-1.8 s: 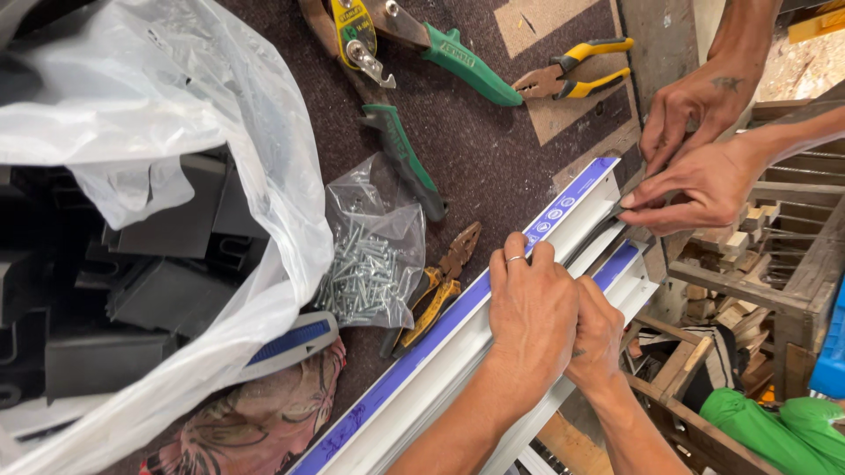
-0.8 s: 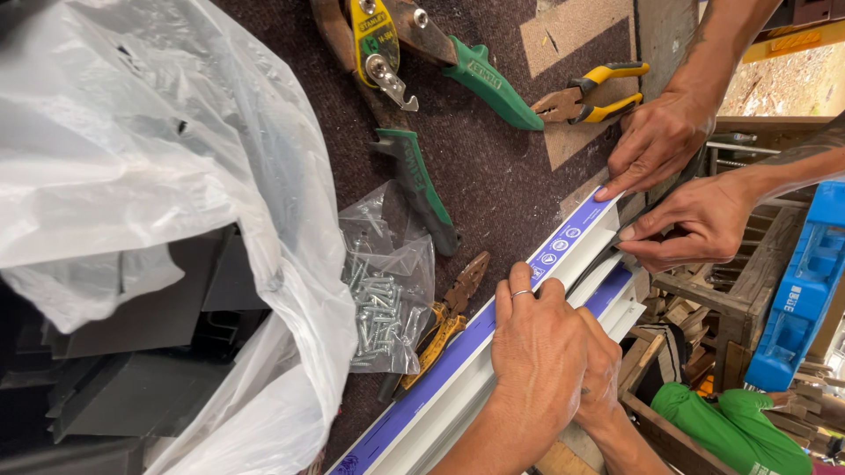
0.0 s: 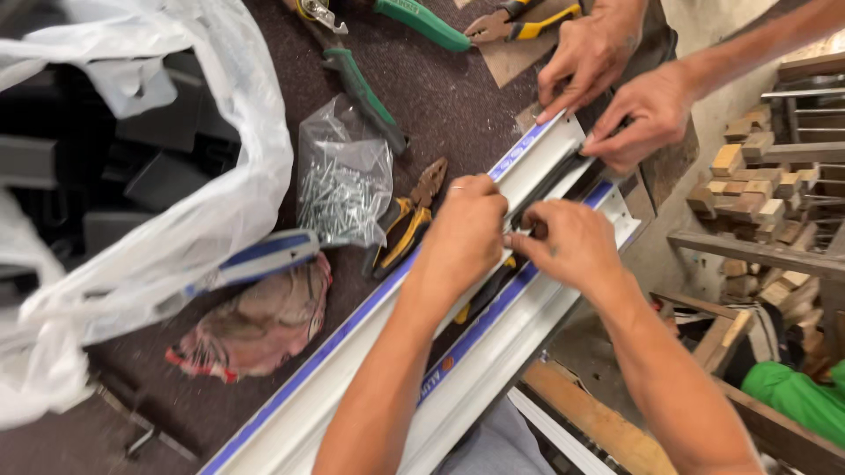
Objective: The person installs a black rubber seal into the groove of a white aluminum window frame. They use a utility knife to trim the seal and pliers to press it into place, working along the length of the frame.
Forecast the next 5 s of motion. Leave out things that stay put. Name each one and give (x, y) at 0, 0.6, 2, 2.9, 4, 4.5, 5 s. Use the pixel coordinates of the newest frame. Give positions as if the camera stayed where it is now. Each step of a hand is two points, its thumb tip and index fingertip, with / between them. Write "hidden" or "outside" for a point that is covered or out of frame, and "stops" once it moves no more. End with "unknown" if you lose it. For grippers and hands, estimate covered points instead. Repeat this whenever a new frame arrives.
long black rubber seal: (554, 179) (568, 187) (567, 196) (583, 179) (576, 175) (614, 143) (607, 136)
white aluminum frame profile: (376, 330) (286, 386) (295, 381) (290, 389) (364, 365) (443, 335) (434, 334)
left hand: (499, 225)/(508, 215) outside outside (439, 365)/(406, 354) (531, 251)/(489, 203) (516, 269)/(493, 252) (522, 259)/(490, 239)
right hand: (512, 239)/(529, 222) (524, 233)/(534, 230) (518, 227)/(526, 227) (632, 146)/(633, 126) (614, 143)/(615, 144) (615, 148)/(617, 142) (617, 136)/(609, 128)

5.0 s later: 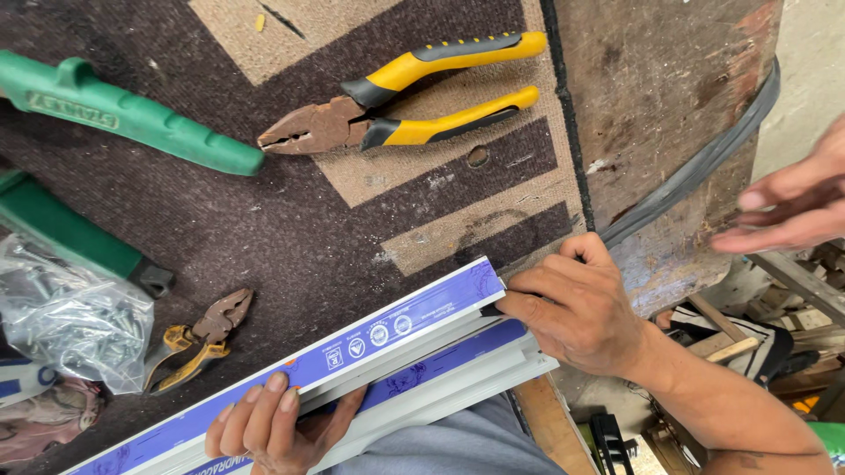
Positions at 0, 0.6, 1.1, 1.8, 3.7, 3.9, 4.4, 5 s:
long black rubber seal: (499, 309) (436, 325) (431, 326) (587, 239) outside outside outside outside
white aluminum frame profile: (251, 416) (205, 431) outside outside (91, 302) stops
left hand: (356, 388)/(289, 390) (361, 379)/(284, 343) (355, 386)/(272, 358) (358, 396)/(275, 372) outside outside outside outside
right hand: (519, 308)/(504, 302) (492, 294)/(493, 293) (501, 305)/(505, 295) (689, 229)/(684, 210) unknown

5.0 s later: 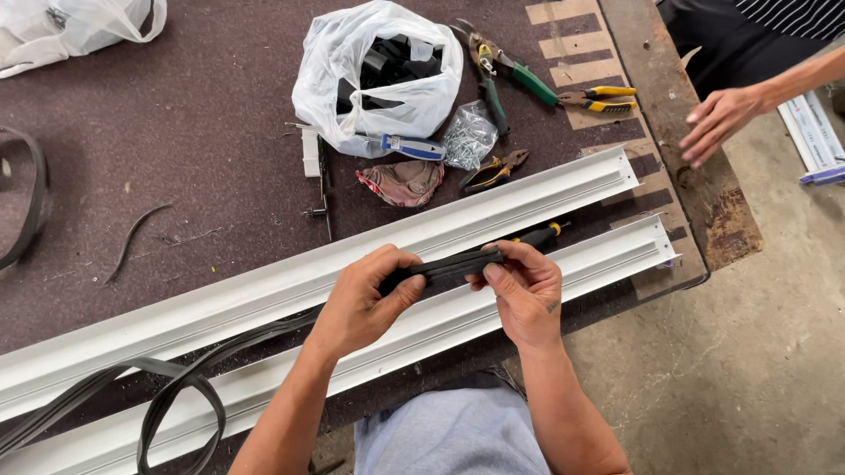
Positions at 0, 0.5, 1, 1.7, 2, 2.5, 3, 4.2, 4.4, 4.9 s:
long black rubber seal: (442, 270) (439, 290) (439, 296) (411, 297) (425, 269) (514, 238) (626, 189) (619, 177) stops
left hand: (424, 283)/(421, 272) (452, 295)/(450, 280) (435, 296)/(433, 288) (433, 317)/(416, 286) (440, 288)/(438, 264) (522, 251)/(524, 232) (637, 190)/(633, 183) (618, 178)/(620, 173) stops
right hand: (495, 271)/(499, 247) (459, 297)/(466, 285) (456, 297)/(468, 288) (445, 295)/(444, 288) (458, 267)/(463, 264) (533, 238)/(537, 233) (642, 210)/(642, 199) (689, 219)/(696, 221) (687, 221)/(695, 223) (682, 229)/(688, 230)

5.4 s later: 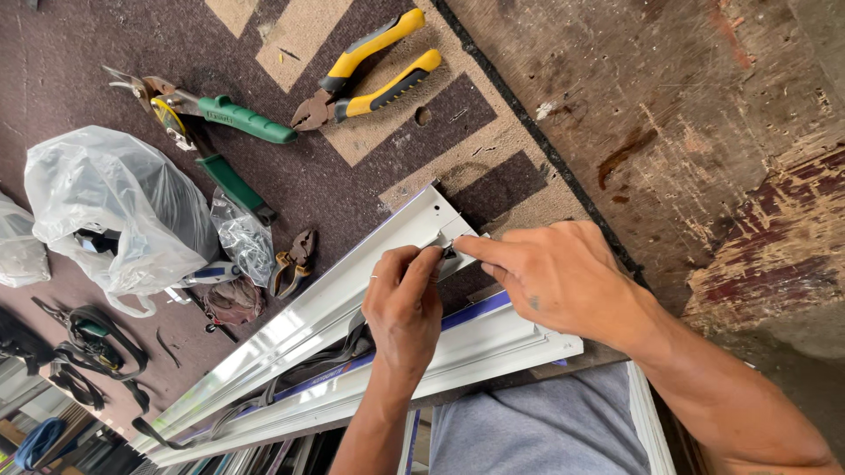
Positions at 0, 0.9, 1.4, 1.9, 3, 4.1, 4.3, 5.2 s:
long black rubber seal: (441, 253) (289, 386) outside hidden (347, 321) (368, 304) (367, 304) (358, 307)
left hand: (432, 265)/(434, 247) (280, 394)/(268, 379) outside unknown
right hand: (493, 276)/(463, 244) (454, 302)/(433, 270) (442, 304)/(422, 277) (449, 288)/(426, 275) (488, 250)/(477, 236) (482, 253)/(473, 239) (481, 252)/(472, 237) (476, 245)/(472, 221)

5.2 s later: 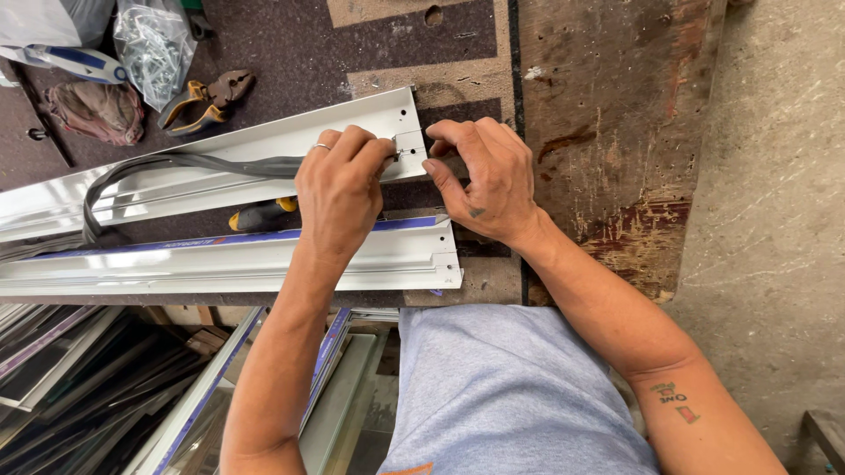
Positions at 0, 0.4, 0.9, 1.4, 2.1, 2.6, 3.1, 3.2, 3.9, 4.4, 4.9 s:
long black rubber seal: (280, 168) (267, 168) (271, 170) (273, 177) (368, 158) (386, 164) (413, 130) (420, 115) (381, 77) (333, 30) (308, 22)
white aluminum frame profile: (152, 185) (152, 185) (152, 185) (152, 185) (152, 185) (321, 121) (348, 118) (351, 116) (342, 133) (330, 132) (309, 147)
left hand: (379, 157)/(389, 149) (383, 142)/(378, 148) (381, 143)/(379, 152) (387, 142)/(376, 149) (371, 170)/(351, 151) (363, 154)/(369, 161) (385, 116)/(385, 108) (401, 85)/(402, 75) (404, 51)/(399, 38) (411, 15)/(411, 28) outside/(423, 18)
right hand: (423, 158)/(433, 133) (425, 160)/(438, 141) (423, 158)/(436, 139) (423, 156)/(435, 145) (397, 154)/(392, 153) (397, 165)/(382, 164) (419, 130)/(413, 127) (422, 128)/(419, 122) (388, 166)/(376, 155) (429, 105)/(437, 112) (416, 130)/(428, 131)

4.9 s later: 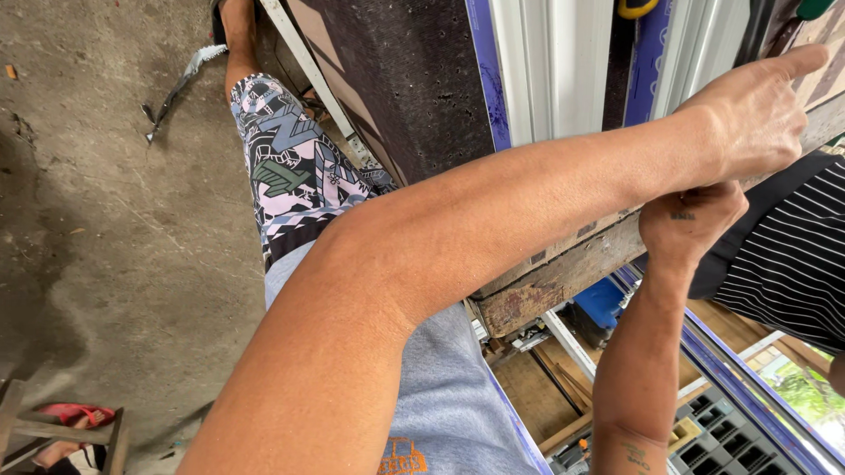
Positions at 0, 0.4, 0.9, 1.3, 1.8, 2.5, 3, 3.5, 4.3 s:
long black rubber seal: (758, 33) (756, 32) (683, 175) (683, 139) stops
white aluminum frame profile: (689, 46) (686, 49) (683, 29) (636, 155) (633, 154) (633, 154) (633, 150) (632, 148) outside
left hand: (732, 138)/(713, 143) (743, 131)/(721, 140) (733, 93)/(730, 105) (726, 68)/(725, 70) (728, 62)/(714, 68) (731, 78)/(731, 82) (746, 49)/(730, 56) (743, 49)/(722, 60) (739, 55)/(717, 74)
right hand: (669, 169)/(676, 185) (656, 160)/(674, 188) (676, 167)/(672, 167) (679, 161)/(676, 161) (677, 163)/(675, 170) (688, 166)/(679, 165) (680, 159)/(676, 162) (671, 153)/(683, 167) (672, 147)/(680, 167)

